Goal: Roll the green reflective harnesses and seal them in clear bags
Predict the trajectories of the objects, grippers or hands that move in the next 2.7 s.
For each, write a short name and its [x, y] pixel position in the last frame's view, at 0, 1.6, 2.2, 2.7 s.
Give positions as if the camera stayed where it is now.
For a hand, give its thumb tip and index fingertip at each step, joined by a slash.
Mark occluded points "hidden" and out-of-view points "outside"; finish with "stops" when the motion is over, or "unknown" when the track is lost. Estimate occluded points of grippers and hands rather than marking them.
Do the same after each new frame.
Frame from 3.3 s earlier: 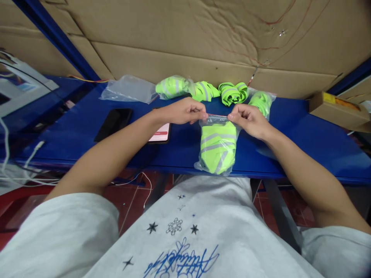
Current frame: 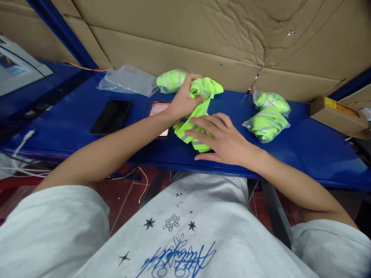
green reflective harness with black buckle: [195, 120] [208, 106] [214, 105] [221, 113]
right hand: [196, 155]/[186, 133] [221, 114]/[213, 108] [217, 114]/[222, 93] [211, 119]/[217, 100]

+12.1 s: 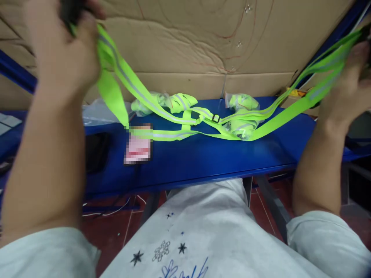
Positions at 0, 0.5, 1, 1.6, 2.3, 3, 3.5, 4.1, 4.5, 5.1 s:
green harness in clear bag: [242, 126] [242, 126] [242, 126] [242, 126] [242, 126] [241, 129] [255, 121] [241, 123] stops
green reflective harness with black buckle: hidden [201, 119] [202, 115] [208, 120] [210, 124] [187, 89] [154, 67] [197, 105] [197, 93] [192, 90]

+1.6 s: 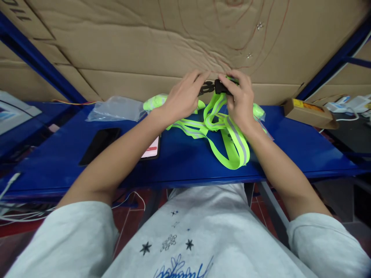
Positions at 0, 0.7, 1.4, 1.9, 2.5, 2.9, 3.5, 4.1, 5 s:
green harness in clear bag: [247, 129] [247, 129] [246, 135] [260, 128] [250, 128] stops
green reflective harness with black buckle: [216, 124] [217, 128] [200, 94] [174, 73] [209, 109] [210, 98] [205, 95] [202, 101] [199, 93]
left hand: [196, 98]/[217, 74] [209, 106]/[227, 83] [179, 42]/[186, 23] [128, 1]/outside [210, 86]/[214, 16] [209, 69]/[214, 61] [208, 69]/[207, 56] [214, 91]/[208, 79] [186, 23]/[210, 37]
right hand: [227, 92]/[213, 77] [214, 98]/[205, 78] [250, 119]/[246, 117] [260, 108]/[264, 115] [214, 66]/[220, 52] [205, 25]/[228, 4] [199, 51]/[197, 11] [206, 88]/[198, 48] [200, 77]/[183, 75]

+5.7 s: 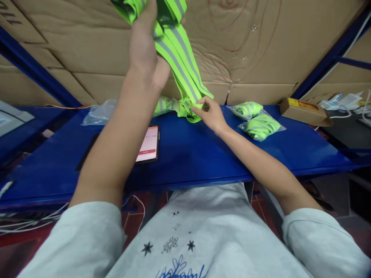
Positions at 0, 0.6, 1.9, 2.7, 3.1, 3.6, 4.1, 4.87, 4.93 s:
green reflective harness with black buckle: [177, 54] [171, 60] [174, 57] [196, 71] [202, 65] [197, 65] [203, 78] [187, 75] [191, 78]
left hand: outside outside [182, 35]/[174, 11] [209, 77]/[214, 56] [216, 66]/[223, 74] [206, 63]/[210, 50] [207, 81]/[212, 71] [189, 74]/[198, 57] [192, 77]/[199, 58]
right hand: [188, 109]/[197, 109] [182, 124]/[180, 112] [200, 111]/[201, 117] [191, 18]/[193, 23] [199, 35]/[193, 21] [204, 30]/outside [203, 72]/[208, 63] [193, 67]/[185, 39] [196, 69]/[189, 40]

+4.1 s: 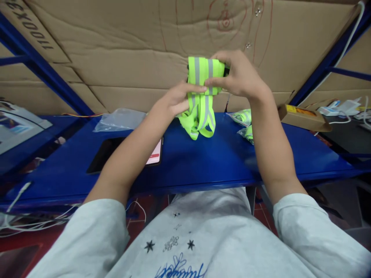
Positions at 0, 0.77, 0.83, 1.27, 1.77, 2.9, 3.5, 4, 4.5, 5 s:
green reflective harness with black buckle: [203, 89] [189, 86] [193, 88] [204, 73] [194, 76] [213, 63] [234, 103] [215, 122] [209, 122] [215, 120]
empty clear plastic bag: [119, 120] [119, 120] [119, 120] [119, 120] [119, 120] [119, 120] [119, 120] [128, 123] [130, 120] [189, 122]
left hand: [207, 91]/[212, 82] [191, 86]/[199, 71] [194, 88]/[200, 72] [204, 84]/[208, 74] [185, 48]/[198, 56] [199, 87]/[202, 43] [147, 85]/[153, 76] [139, 107]/[145, 106] [124, 116]/[132, 102] [200, 136]/[199, 101]
right hand: [203, 84]/[207, 75] [194, 80]/[187, 57] [197, 81]/[191, 58] [202, 65]/[204, 54] [206, 85]/[190, 71] [208, 74]/[213, 61] [232, 111]/[236, 98] [217, 127]/[214, 115] [209, 128]/[210, 117] [215, 116]/[214, 117]

